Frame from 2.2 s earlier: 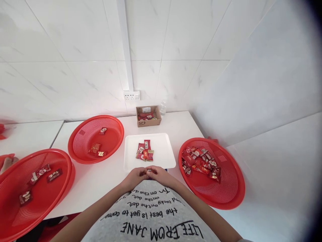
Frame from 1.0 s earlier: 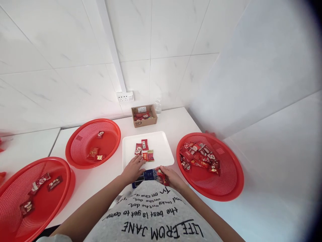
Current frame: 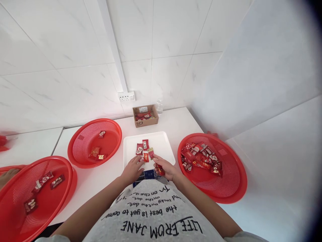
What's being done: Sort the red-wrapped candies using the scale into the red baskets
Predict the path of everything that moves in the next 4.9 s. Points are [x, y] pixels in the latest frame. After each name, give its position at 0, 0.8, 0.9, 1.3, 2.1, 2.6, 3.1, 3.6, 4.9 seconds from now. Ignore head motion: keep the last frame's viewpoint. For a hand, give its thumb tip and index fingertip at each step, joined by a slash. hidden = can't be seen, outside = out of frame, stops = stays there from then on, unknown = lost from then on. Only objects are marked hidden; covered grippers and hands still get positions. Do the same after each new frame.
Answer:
small red candy with white text: [158, 168] [169, 170] [170, 171] [169, 174] [169, 176] [178, 174] hidden hidden hidden
small red and gold candy: [161, 172] [172, 175] [173, 176] [172, 178] [172, 180] [180, 179] hidden hidden hidden
left hand: [143, 168]/[146, 163] [141, 161]/[144, 157] [142, 160]/[144, 156] [148, 161]/[150, 150] [153, 154]/[152, 147] [118, 158]/[115, 152] [147, 171]/[149, 161] [150, 173]/[151, 161] [147, 169]/[148, 158]
right hand: [154, 159]/[152, 155] [165, 161]/[162, 159] [167, 162]/[164, 160] [165, 164]/[162, 163] [164, 165]/[162, 165] [176, 164]/[174, 165] [150, 174]/[154, 178] [153, 175]/[155, 178] [153, 176]/[154, 179]

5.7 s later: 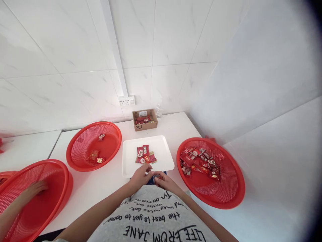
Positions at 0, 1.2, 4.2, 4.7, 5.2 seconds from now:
red plastic basket: [30, 201] [30, 201] hidden [82, 148] [91, 143]
left hand: [152, 172]/[152, 170] [159, 180]/[155, 189] unknown
right hand: [154, 178]/[152, 175] [155, 175]/[158, 187] [134, 186]/[142, 193] [135, 183]/[141, 189] [143, 176]/[144, 178]

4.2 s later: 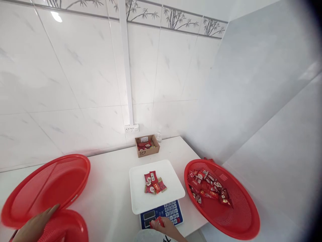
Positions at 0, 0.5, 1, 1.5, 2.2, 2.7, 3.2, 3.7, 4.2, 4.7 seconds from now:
red plastic basket: hidden [89, 179] [100, 172] stops
red candy with green ends and round logo: [150, 190] [150, 190] [150, 190] [151, 190] [125, 189] [103, 188] stops
dark red candy with white pattern: [148, 179] [148, 179] [148, 179] [148, 179] [148, 179] [149, 177] [150, 185] [152, 190] [155, 196] hidden
red candy with pale green end: [162, 185] [162, 185] [162, 185] [162, 185] [162, 185] [162, 185] [162, 185] [160, 188] [161, 189] [156, 193]
small red and gold candy: hidden hidden hidden [171, 216] [172, 220] [170, 215] [162, 209] [164, 204] [166, 204] [164, 209]
right hand: [151, 220]/[160, 230] [151, 215]/[157, 226] [158, 206]/[159, 210] [164, 200]/[163, 193] [165, 203]/[163, 199] [163, 200]/[162, 191] [154, 195]/[153, 188] [157, 189]/[156, 185] [161, 189]/[164, 185] [156, 193]/[156, 191]

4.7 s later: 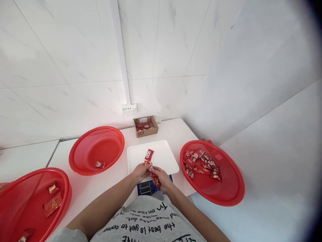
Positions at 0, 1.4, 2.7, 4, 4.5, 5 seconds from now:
small red candy with white text: hidden [159, 181] [144, 153] stops
small red and gold candy: [157, 182] [163, 197] [149, 186] [158, 170] [149, 163] [144, 156]
left hand: [153, 164]/[151, 166] [117, 155]/[119, 151] [154, 189]/[150, 183] [160, 171]/[161, 176] [151, 165]/[153, 168] [156, 167]/[156, 169]
right hand: [151, 169]/[151, 167] [156, 185]/[156, 180] [150, 181]/[151, 188] [188, 171]/[184, 162] [200, 172]/[194, 168] [188, 166]/[185, 158]

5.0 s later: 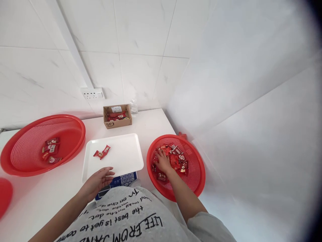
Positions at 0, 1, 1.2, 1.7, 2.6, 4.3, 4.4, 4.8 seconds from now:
small red and gold candy: [99, 155] [99, 155] [99, 155] [99, 155] [99, 155] [97, 156] [104, 160] [107, 161]
left hand: [111, 168]/[113, 168] [115, 171]/[115, 171] [115, 171]/[115, 172] [115, 172]/[115, 172] [115, 174]/[115, 174] [98, 162]/[100, 154] [102, 164]/[104, 156] [106, 161]/[109, 152]
right hand: [155, 161]/[155, 153] [214, 183]/[228, 173] [198, 180]/[212, 166] [185, 170]/[183, 163] [159, 170]/[157, 171] unknown

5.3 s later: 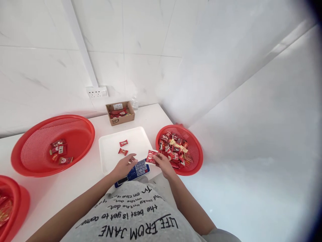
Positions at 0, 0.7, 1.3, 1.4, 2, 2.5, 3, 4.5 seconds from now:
red and white snack packet: [152, 157] [116, 163] [120, 165] [120, 165] [120, 166] [121, 166] [117, 165] [105, 169]
red patterned candy packet: hidden hidden [168, 157] [168, 156] [175, 155] [171, 152] [133, 165] [132, 145]
left hand: [136, 160]/[137, 155] [122, 164]/[123, 161] [124, 164]/[126, 162] [125, 165]/[127, 163] [125, 166]/[125, 164] [127, 167]/[127, 165] [127, 165]/[129, 163] [109, 164]/[111, 165]
right hand: [152, 156]/[151, 156] [167, 159]/[168, 154] [170, 158]/[172, 151] [169, 162]/[171, 152] [180, 151]/[180, 147] [171, 152]/[171, 144] [131, 168]/[129, 159] [125, 159]/[123, 153]

